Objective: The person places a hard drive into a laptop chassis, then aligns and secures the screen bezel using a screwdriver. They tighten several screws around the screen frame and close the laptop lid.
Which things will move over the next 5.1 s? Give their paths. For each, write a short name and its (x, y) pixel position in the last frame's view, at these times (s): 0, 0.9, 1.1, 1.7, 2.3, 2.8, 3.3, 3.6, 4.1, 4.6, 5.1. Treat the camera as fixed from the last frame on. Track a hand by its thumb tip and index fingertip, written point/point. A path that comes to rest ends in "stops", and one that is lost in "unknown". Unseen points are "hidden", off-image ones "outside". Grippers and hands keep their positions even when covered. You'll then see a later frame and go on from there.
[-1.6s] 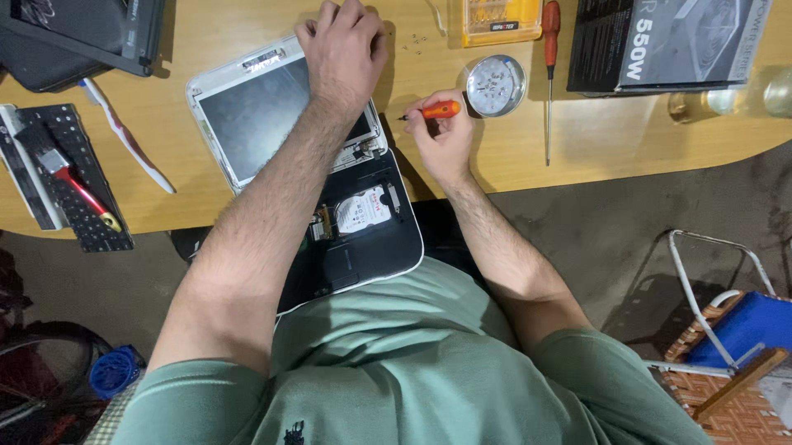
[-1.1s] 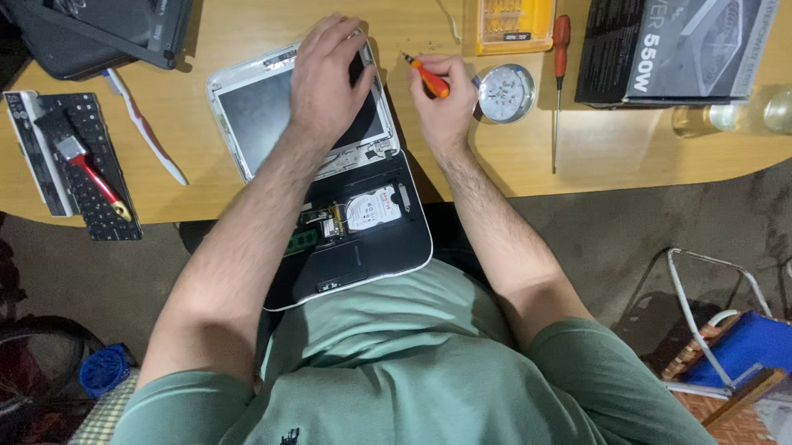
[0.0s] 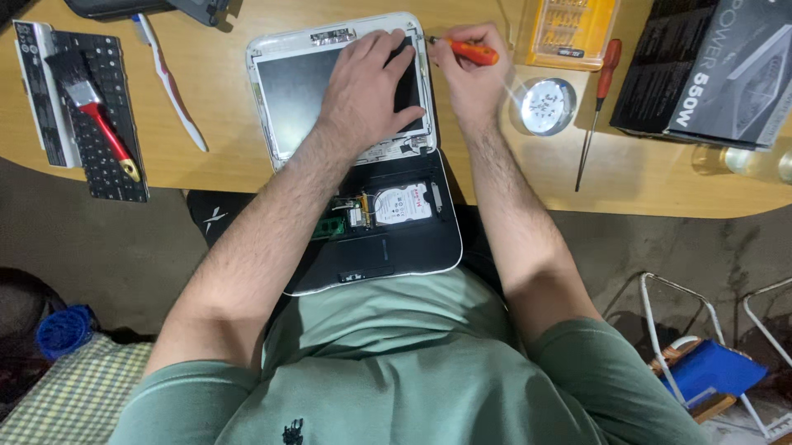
short orange-handled screwdriver: (467, 51) (465, 41) (465, 42) (470, 36) (468, 39) (430, 21) (426, 27) (429, 26) (428, 26) (432, 26) (472, 35)
left hand: (424, 120)/(412, 49) (430, 106)/(416, 47) (435, 97)/(416, 46) (436, 99)/(416, 46) (436, 100)/(418, 50) (438, 99)/(417, 56) (438, 104)/(421, 46) (439, 106)/(421, 48) (442, 112)/(422, 44) stops
right hand: (437, 47)/(452, 38) (441, 28)/(455, 38) (440, 28)/(456, 38) (447, 38)/(484, 17) (443, 40)/(476, 31) (429, 38)/(422, 28) (416, 18)/(449, 6) (423, 16)/(464, 9) (434, 25)/(456, 5) (420, 15)/(474, 26) (432, 19)/outside

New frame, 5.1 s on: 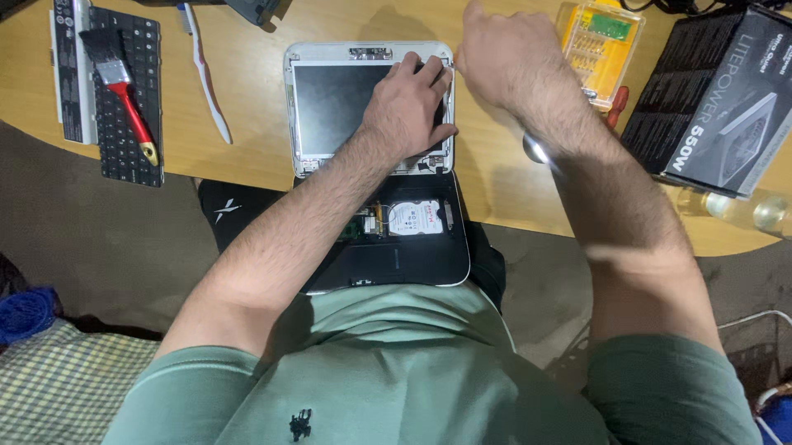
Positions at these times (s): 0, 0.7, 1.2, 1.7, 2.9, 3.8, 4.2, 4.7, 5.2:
short orange-handled screwdriver: (500, 71) (555, 92) (495, 115) (504, 107) (320, 44) (312, 51) (313, 51) (315, 52) (301, 68)
left hand: (462, 136)/(450, 71) (460, 139)/(446, 71) (409, 129)/(406, 85) (276, 110)/(271, 84) (293, 97)/(271, 63) (289, 94)/(274, 68) (295, 82)/(283, 57) (294, 80)/(292, 79) (294, 80)/(293, 79)
right hand: (464, 52)/(484, 34) (542, 89)/(546, 90) (483, 110)/(495, 110) (488, 105)/(507, 106) (289, 49)/(314, 23) (288, 53)/(304, 52) (287, 54)/(292, 45) stops

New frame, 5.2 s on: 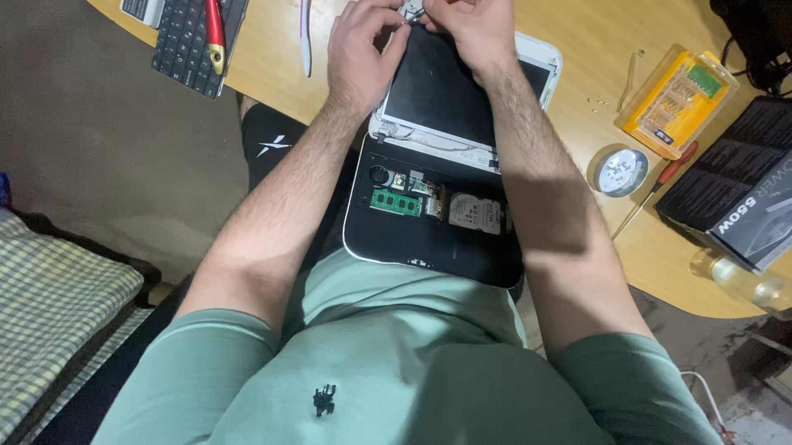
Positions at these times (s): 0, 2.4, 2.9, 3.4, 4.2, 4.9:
short orange-handled screwdriver: (422, 11) (418, 12) outside outside stops
right hand: outside outside/(426, 7) outside outside outside outside

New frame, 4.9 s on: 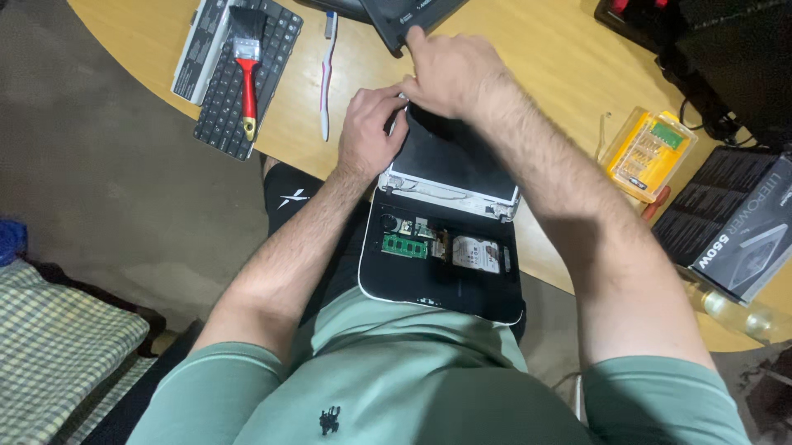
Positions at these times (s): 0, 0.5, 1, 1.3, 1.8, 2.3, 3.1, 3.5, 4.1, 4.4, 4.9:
short orange-handled screwdriver: (411, 83) (413, 84) hidden hidden hidden hidden hidden (557, 177) (584, 193) (591, 184) (590, 188)
left hand: (405, 112)/(412, 100) (406, 112)/(411, 95) (406, 111)/(412, 94) (404, 112)/(410, 98) (407, 112)/(411, 96) (407, 113)/(411, 98) (408, 117)/(416, 100) (412, 118)/(422, 104) (464, 148)/(466, 118) (513, 170)/(518, 120) (509, 204)/(539, 141)
right hand: (409, 78)/(426, 58) (414, 79)/(433, 74) (403, 76)/(430, 64) (408, 72)/(416, 67) (393, 72)/(423, 67) (409, 80)/(422, 74) (413, 87)/(426, 69) (550, 181)/(554, 175) (576, 185)/(585, 189) (584, 175)/(596, 179) (583, 181)/(594, 185)

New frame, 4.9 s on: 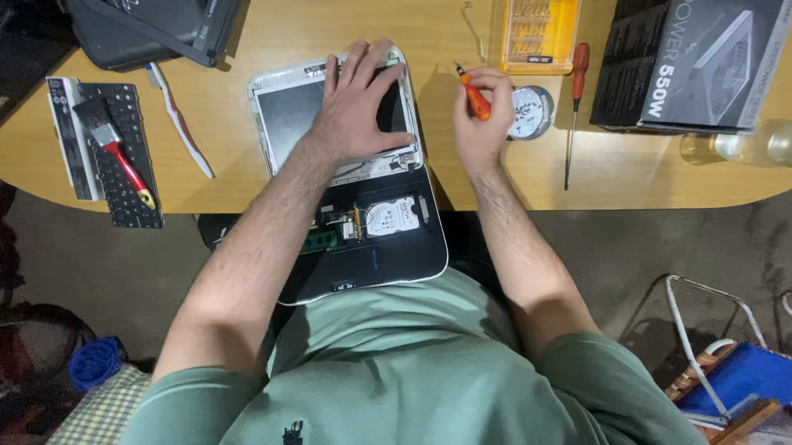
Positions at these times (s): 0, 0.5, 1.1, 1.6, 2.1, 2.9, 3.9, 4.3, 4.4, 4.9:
short orange-handled screwdriver: (474, 94) (465, 146) (460, 142) (462, 138) (465, 138) (462, 137) (457, 121) stops
left hand: (410, 150)/(407, 72) (400, 153)/(408, 107) (406, 153)/(415, 137) (419, 148)/(417, 142) (420, 146)/(415, 140) (421, 147)/(415, 142) (414, 151)/(417, 130) (412, 151)/(417, 130) (411, 151)/(416, 133) (408, 151)/(414, 146)
right hand: (465, 90)/(472, 89) (444, 151)/(456, 148) (439, 145)/(453, 142) (440, 139)/(456, 139) (443, 138)/(459, 138) (442, 138)/(456, 138) (434, 134)/(452, 121) stops

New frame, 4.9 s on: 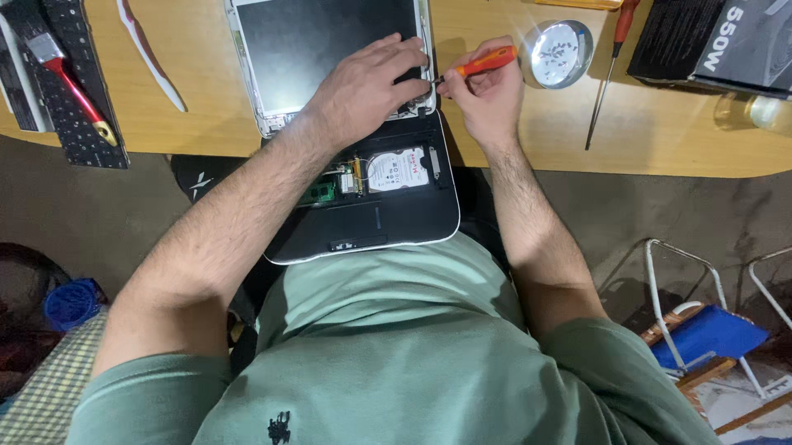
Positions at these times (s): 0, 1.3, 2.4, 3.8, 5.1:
short orange-handled screwdriver: (479, 64) (440, 74) (446, 80) (440, 82) (471, 106)
left hand: (420, 95)/(427, 90) (415, 97)/(438, 87) (424, 96)/(438, 83) (423, 98)/(439, 85) (329, 104)/(322, 103)
right hand: (450, 77)/(472, 65) (438, 73)/(455, 60) (451, 84)/(477, 75) (445, 78)/(473, 74) (475, 116)/(479, 129)

